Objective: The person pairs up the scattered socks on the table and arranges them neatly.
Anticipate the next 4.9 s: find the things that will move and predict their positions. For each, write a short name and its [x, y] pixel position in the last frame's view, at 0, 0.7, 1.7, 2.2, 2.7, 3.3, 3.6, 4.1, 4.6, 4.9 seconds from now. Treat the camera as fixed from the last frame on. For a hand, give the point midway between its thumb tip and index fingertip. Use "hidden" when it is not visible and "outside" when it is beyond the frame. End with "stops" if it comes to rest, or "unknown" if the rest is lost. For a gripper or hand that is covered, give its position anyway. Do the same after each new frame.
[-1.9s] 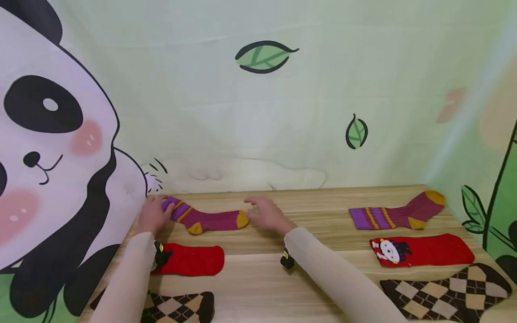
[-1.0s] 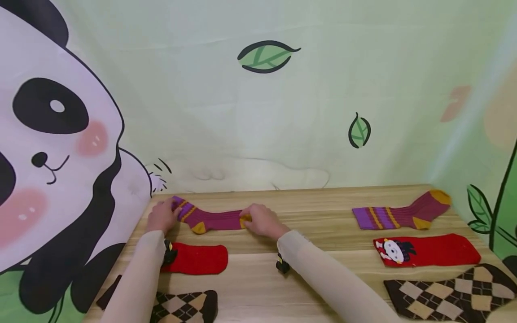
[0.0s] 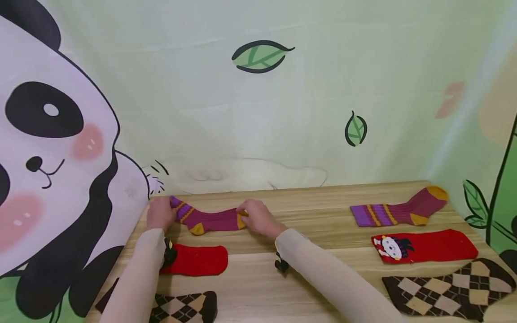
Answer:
purple and maroon sock with yellow stripes: [207, 220] [204, 218] [204, 216] [203, 215] [205, 213] [208, 212] [211, 211] [218, 213] [227, 217] [233, 219]
left hand: [178, 203] [171, 194] [167, 192] [165, 193] [165, 192] [165, 191] [166, 192] [171, 194] [177, 198] [179, 201]
right hand: [237, 210] [237, 208] [238, 207] [237, 208] [239, 205] [243, 202] [247, 201] [258, 202] [268, 206] [275, 208]

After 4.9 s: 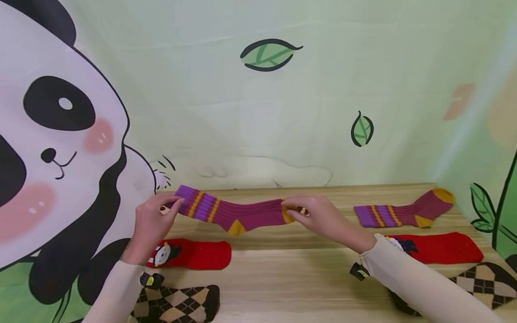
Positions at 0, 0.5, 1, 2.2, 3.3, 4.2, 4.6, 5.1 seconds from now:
purple and maroon sock with yellow stripes: [238, 214] [248, 219] [262, 226] [286, 248] [303, 267] [310, 291] [310, 295] [310, 295]
left hand: [185, 196] [193, 203] [203, 213] [220, 234] [237, 252] [248, 273] [251, 280] [251, 282]
right hand: [279, 205] [291, 208] [304, 214] [333, 230] [344, 244] [347, 262] [347, 266] [348, 268]

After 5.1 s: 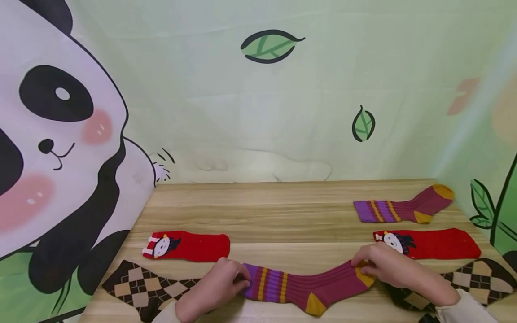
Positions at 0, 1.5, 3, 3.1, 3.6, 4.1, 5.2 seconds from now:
left hand: [249, 274] [248, 272] [299, 227] [307, 222] [332, 205] [345, 200] [358, 198]
right hand: [345, 262] [345, 262] [372, 201] [373, 197] [380, 183] [386, 177] [396, 179]

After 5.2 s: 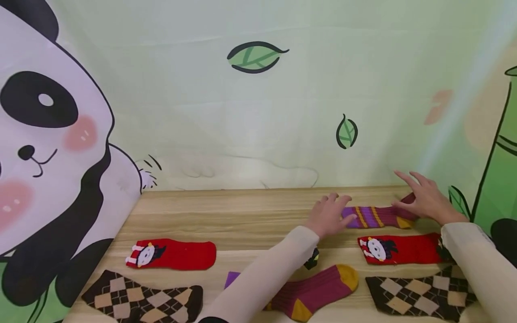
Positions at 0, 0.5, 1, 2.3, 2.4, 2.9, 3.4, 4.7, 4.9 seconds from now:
purple and maroon sock with yellow stripes: [391, 215] [391, 215] [391, 215] [389, 216] [390, 216] [390, 217] [390, 213] [386, 204] [384, 204]
left hand: [343, 203] [345, 206] [342, 212] [341, 214] [342, 214] [344, 214] [343, 211] [337, 208] [336, 209]
right hand: [380, 185] [382, 194] [382, 196] [382, 202] [383, 203] [388, 206] [399, 195] [408, 176] [407, 175]

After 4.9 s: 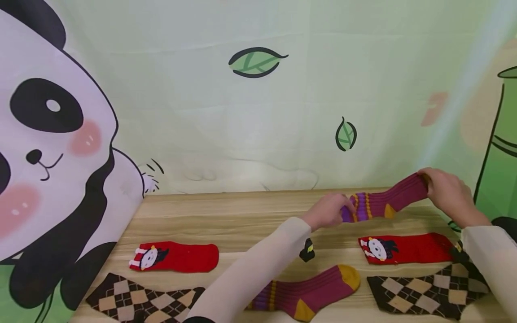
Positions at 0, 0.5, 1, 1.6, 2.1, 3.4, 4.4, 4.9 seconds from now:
purple and maroon sock with yellow stripes: [383, 202] [381, 202] [377, 203] [374, 207] [367, 210] [345, 218] [318, 227] [306, 237]
left hand: [337, 210] [333, 209] [331, 208] [325, 208] [315, 210] [290, 217] [261, 224] [250, 232]
right hand: [406, 176] [406, 176] [406, 178] [405, 183] [400, 189] [382, 201] [352, 206] [344, 213]

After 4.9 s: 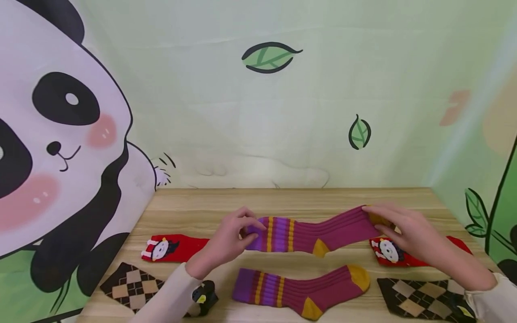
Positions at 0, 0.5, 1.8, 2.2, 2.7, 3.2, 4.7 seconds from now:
purple and maroon sock with yellow stripes: [316, 235] [311, 243] [307, 276] [310, 279] [310, 286] stops
left hand: [259, 228] [254, 236] [250, 263] [250, 265] [252, 273] stops
right hand: [356, 213] [352, 223] [349, 252] [352, 256] [352, 264] [345, 266] [340, 265]

